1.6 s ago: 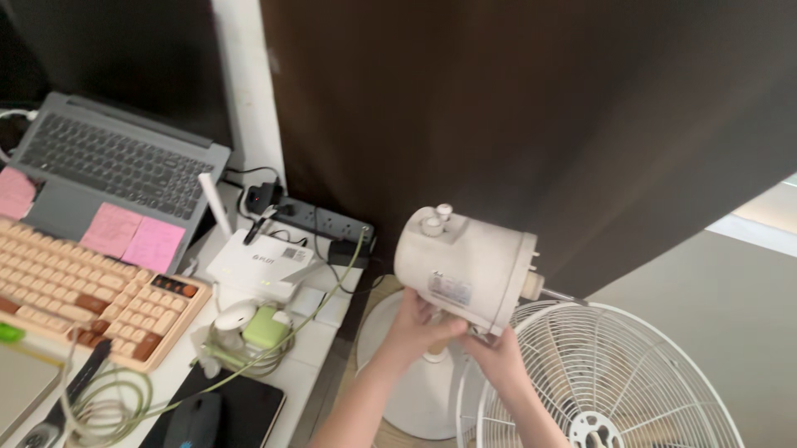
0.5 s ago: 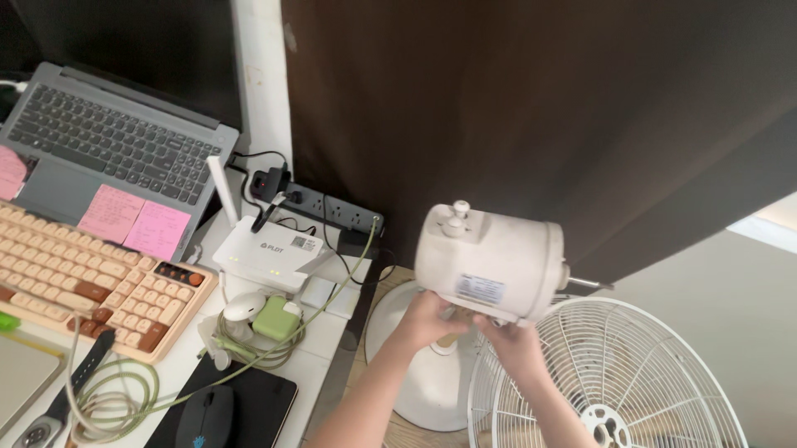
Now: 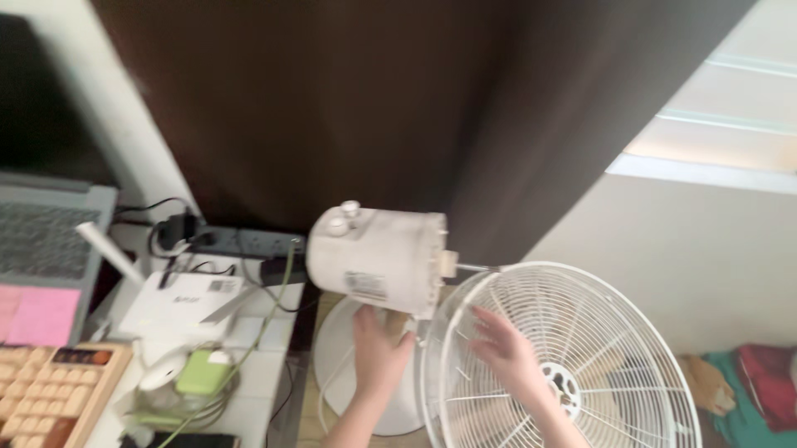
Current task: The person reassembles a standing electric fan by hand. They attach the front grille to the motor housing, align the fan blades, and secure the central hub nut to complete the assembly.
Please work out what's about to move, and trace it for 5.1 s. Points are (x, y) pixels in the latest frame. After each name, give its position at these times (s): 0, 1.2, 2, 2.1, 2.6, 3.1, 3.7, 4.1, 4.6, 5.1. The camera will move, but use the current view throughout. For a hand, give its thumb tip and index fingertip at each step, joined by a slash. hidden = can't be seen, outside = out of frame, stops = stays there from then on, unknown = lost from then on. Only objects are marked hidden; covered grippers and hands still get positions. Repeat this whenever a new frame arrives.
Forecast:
white wire rear fan grille: (559, 388) (578, 394) (620, 358) (608, 344) (556, 310) (521, 297) (500, 298) (495, 276) (506, 285) (502, 295)
white standing fan motor housing: (379, 259) (561, 330) stops
left hand: (411, 333)/(371, 300) (480, 351)/(471, 333) (575, 365)/(565, 339) (558, 357)/(544, 334) (584, 327)/(555, 282) (641, 278)/(620, 241) (644, 265)/(682, 156) (606, 212)/(641, 117) (601, 179)/(617, 95) (616, 191)/(625, 120)
right hand: (472, 340)/(477, 304) (663, 445)/(713, 444) (665, 393)/(690, 401) (654, 375)/(677, 379) (579, 344)/(597, 340) (531, 339)/(546, 337) (484, 304)/(493, 298) (490, 340)/(495, 334) (495, 356)/(491, 342) (486, 367)/(484, 352)

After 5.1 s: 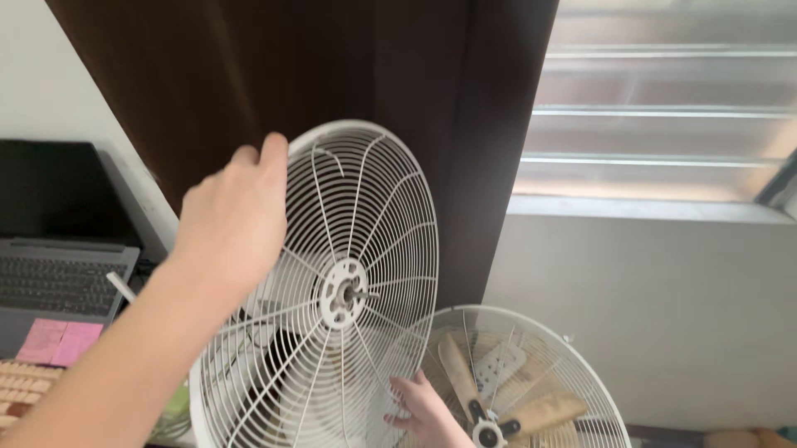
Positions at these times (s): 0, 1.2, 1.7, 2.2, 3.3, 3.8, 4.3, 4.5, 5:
left hand: (262, 190)/(268, 152) (231, 235)/(230, 183) (233, 238)/(230, 197) (229, 233)/(228, 190) (237, 196)/(244, 160) (239, 224)/(251, 153) (246, 222)/(257, 143) (249, 223)/(268, 144) (255, 212)/(271, 153)
right hand: (394, 379)/(408, 370) (406, 365)/(420, 347) (407, 360)/(431, 345) (401, 363)/(433, 347) (398, 374)/(428, 349) (393, 356)/(430, 335) (379, 347)/(390, 291) (376, 342)/(383, 290) (371, 341)/(379, 292)

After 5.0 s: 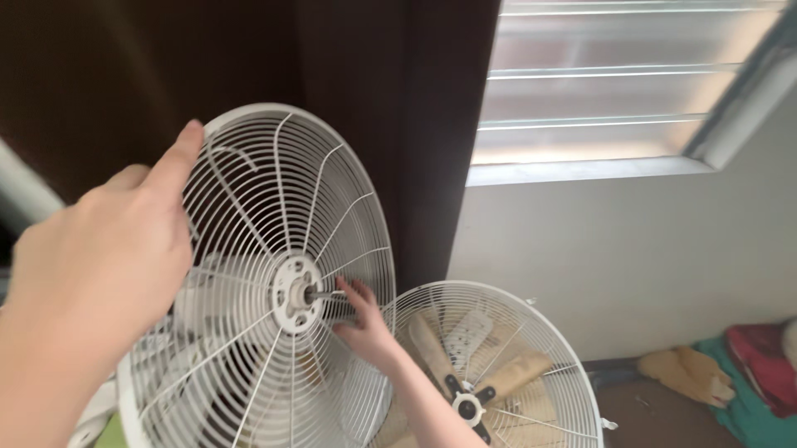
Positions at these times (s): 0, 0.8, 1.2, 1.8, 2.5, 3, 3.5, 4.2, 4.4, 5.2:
left hand: (173, 210)/(182, 134) (192, 199)/(217, 132) (206, 212)/(210, 147) (190, 248)/(189, 166) (200, 287)/(207, 186) (201, 259)/(200, 170) (183, 218)/(190, 142) (162, 211)/(177, 143) (177, 205)/(185, 134) (156, 215)/(180, 147)
right hand: (337, 328)/(339, 277) (328, 331)/(340, 278) (338, 325)/(346, 276) (330, 317)/(340, 270) (331, 319)/(343, 272) (334, 312)/(345, 271) (335, 311)/(344, 274) (329, 312)/(343, 275) (331, 310)/(344, 274) (336, 317)/(347, 279)

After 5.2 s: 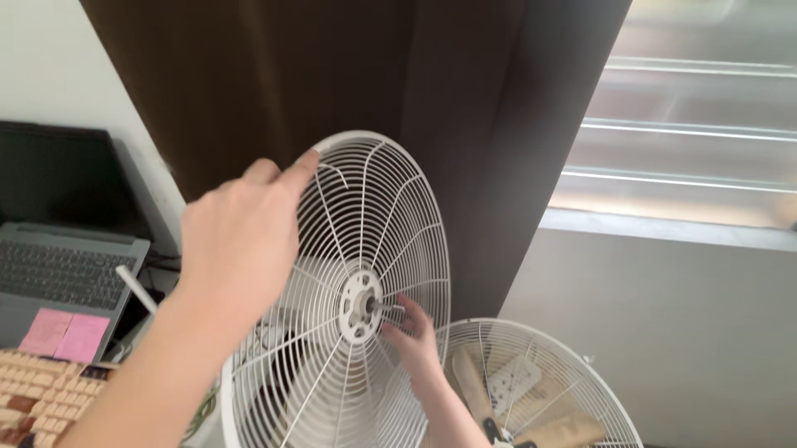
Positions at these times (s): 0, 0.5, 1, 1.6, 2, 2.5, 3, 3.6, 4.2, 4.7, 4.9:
left hand: (281, 207)/(310, 156) (283, 218)/(315, 175) (295, 215)/(307, 184) (262, 234)/(301, 178) (272, 232)/(310, 175) (268, 234)/(308, 172) (280, 245)/(319, 180) (281, 238)/(320, 173) (284, 237)/(325, 170) (283, 231)/(327, 164) (280, 227)/(322, 164)
right hand: (385, 331)/(401, 298) (383, 335)/(401, 301) (365, 353)/(392, 311) (369, 365)/(395, 326) (365, 372)/(387, 333) (364, 369)/(389, 328) (363, 367)/(389, 325) (363, 366)/(389, 322) (369, 350)/(392, 313) (365, 343)/(393, 300) (371, 347)/(398, 307)

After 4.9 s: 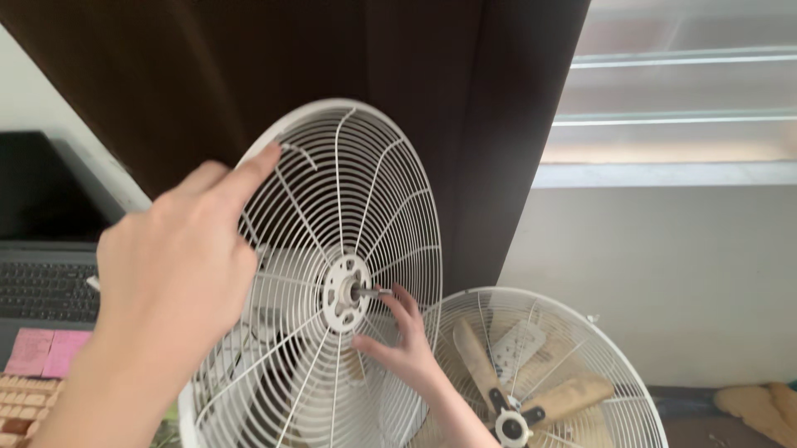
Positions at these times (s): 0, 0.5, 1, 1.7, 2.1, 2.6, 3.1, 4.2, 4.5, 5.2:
white wire rear fan grille: (345, 292) (345, 299) (350, 306) (372, 301) (394, 286) (372, 299) (366, 328) (363, 338) (363, 328) (385, 339)
left hand: (219, 235)/(261, 151) (226, 256)/(272, 162) (212, 245)/(219, 143) (194, 232)/(168, 161) (161, 259)/(162, 249) (144, 282)/(149, 263) (159, 287)/(168, 266) (179, 285)/(179, 254) (182, 276)/(181, 235) (217, 302)/(201, 256)
right hand: (361, 340)/(387, 292) (412, 344)/(427, 350) (423, 351)/(428, 354) (476, 340)/(465, 350) (528, 307)/(510, 319) (516, 267)/(539, 261) (446, 254)/(446, 237) (405, 296)/(413, 260) (409, 287)/(416, 249) (426, 295)/(431, 257)

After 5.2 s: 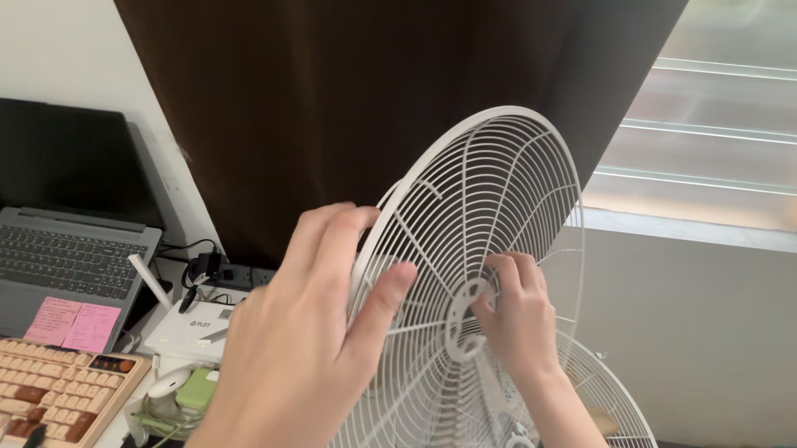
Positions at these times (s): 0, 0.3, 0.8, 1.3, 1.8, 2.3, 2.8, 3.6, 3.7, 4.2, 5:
white wire rear fan grille: (468, 320) (479, 324) (500, 362) (501, 362) (489, 366) (483, 362) (486, 364) (453, 324) (447, 322) (407, 294) (393, 298)
white standing fan motor housing: (359, 292) (359, 292) (359, 292) (344, 277) (353, 279) stops
left hand: (393, 260)/(357, 228) (365, 277)/(359, 238) (338, 251)/(350, 238) (387, 259)/(389, 248) (392, 272)/(397, 253) (386, 262)/(398, 248) (303, 259)/(373, 266) (375, 193)/(364, 211) (384, 187)/(371, 203) (383, 151)/(359, 166) (399, 152)/(378, 161)
right hand: (480, 296)/(490, 262) (492, 300)/(500, 268) (516, 333)/(518, 298) (511, 331)/(518, 299) (500, 334)/(506, 301) (493, 331)/(498, 300) (500, 333)/(506, 300) (476, 310)/(488, 282) (470, 308)/(483, 275) (482, 346)/(513, 338) (463, 308)/(499, 280)

